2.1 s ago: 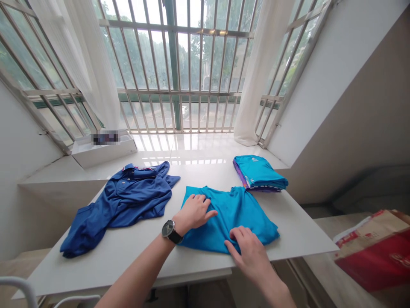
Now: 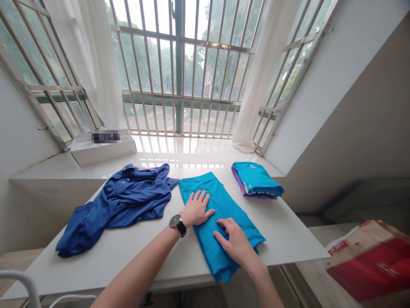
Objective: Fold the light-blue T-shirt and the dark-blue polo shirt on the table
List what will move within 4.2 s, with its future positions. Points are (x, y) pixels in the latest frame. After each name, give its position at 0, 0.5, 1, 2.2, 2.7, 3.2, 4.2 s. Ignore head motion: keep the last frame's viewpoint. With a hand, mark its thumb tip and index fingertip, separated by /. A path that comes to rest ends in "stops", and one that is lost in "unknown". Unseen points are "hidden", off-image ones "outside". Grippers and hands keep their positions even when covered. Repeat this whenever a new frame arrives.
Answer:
light-blue T-shirt: (218, 218) (213, 210) stops
left hand: (215, 210)/(210, 195) (209, 202)/(208, 190) (207, 202)/(207, 192) (206, 203)/(206, 193) (207, 213)/(209, 206) (210, 261)/(210, 253) (218, 261)/(220, 256)
right hand: (217, 230)/(215, 223) (212, 221)/(210, 217) (213, 218)/(211, 220) (224, 246)/(225, 226) unknown

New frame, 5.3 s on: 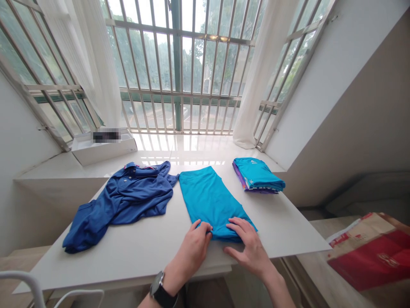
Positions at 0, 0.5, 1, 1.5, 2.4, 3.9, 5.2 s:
light-blue T-shirt: (213, 204) (206, 205) (205, 208) (206, 208) (206, 208) (205, 204) (205, 202)
left hand: (209, 233)/(214, 235) (190, 230)/(194, 230) (192, 251)/(209, 247) (186, 250)/(196, 254) (194, 256)/(198, 243) (199, 238)/(207, 232) (216, 227)/(210, 222)
right hand: (226, 246)/(226, 226) (233, 236)/(228, 229) (233, 234)/(229, 233) (233, 233)/(230, 231) (234, 232)/(230, 231) (234, 233)/(231, 230) (234, 212)/(233, 207)

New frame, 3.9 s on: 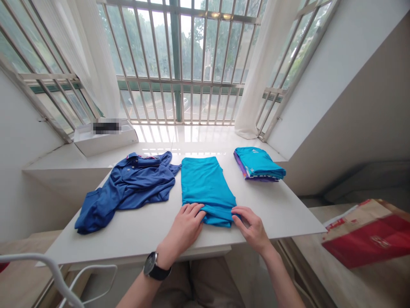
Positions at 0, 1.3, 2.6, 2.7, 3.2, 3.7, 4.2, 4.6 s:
left hand: (200, 222)/(208, 216) (216, 212)/(211, 208) (205, 195)/(202, 197) (205, 196)/(202, 198) (207, 199)/(204, 202) stops
right hand: (234, 217)/(231, 214) (234, 198)/(233, 193) (218, 218)/(213, 215) (217, 213)/(213, 211) (218, 207)/(216, 207) (216, 208)/(219, 206) (216, 212)/(215, 209) (216, 213)/(215, 210)

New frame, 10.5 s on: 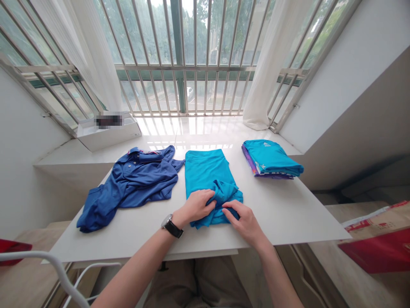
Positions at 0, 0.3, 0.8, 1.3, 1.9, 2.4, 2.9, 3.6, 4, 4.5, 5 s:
light-blue T-shirt: (210, 187) (210, 188) (210, 187) (210, 187) (210, 187) (210, 188) (209, 188) (208, 188) (208, 188) (213, 193) (211, 197)
left hand: (214, 201)/(211, 205) (215, 201)/(211, 205) (215, 201)/(211, 205) (215, 201)/(211, 205) (215, 201)/(211, 204) (221, 214)/(216, 205) (218, 212)/(215, 206) (221, 221)/(226, 210) (216, 218)/(234, 219) (212, 242)/(217, 217) (188, 240)/(204, 229)
right hand: (225, 210)/(222, 209) (225, 210)/(222, 209) (225, 210)/(222, 209) (225, 210)/(222, 209) (225, 210)/(222, 209) (219, 219)/(220, 211) (223, 218)/(225, 218) (231, 211)/(237, 192) (235, 219)/(222, 204) (236, 237)/(230, 220) (226, 247)/(224, 223)

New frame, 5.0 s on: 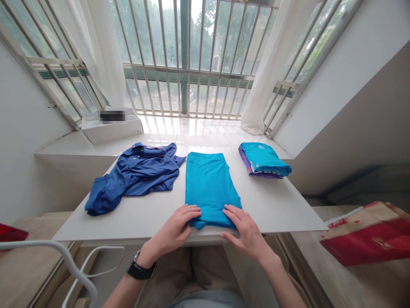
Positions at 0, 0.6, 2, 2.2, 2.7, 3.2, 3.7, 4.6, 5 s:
light-blue T-shirt: (210, 189) (210, 187) (211, 189) (212, 189) (210, 189) (211, 198) (210, 189) (210, 187) (209, 183)
left hand: (188, 225)/(204, 215) (201, 221)/(202, 214) (197, 214)/(204, 213) (193, 218)/(203, 219) (210, 233)/(214, 208) (201, 234)/(213, 224) (201, 215)/(208, 214) (191, 192)/(193, 191) (202, 201)/(205, 190)
right hand: (222, 233)/(221, 212) (211, 213)/(207, 213) (214, 214)/(210, 212) (219, 226)/(215, 212) (220, 230)/(217, 209) (232, 237)/(221, 222) (235, 214)/(230, 210) (232, 190)/(233, 194) (220, 202)/(219, 194)

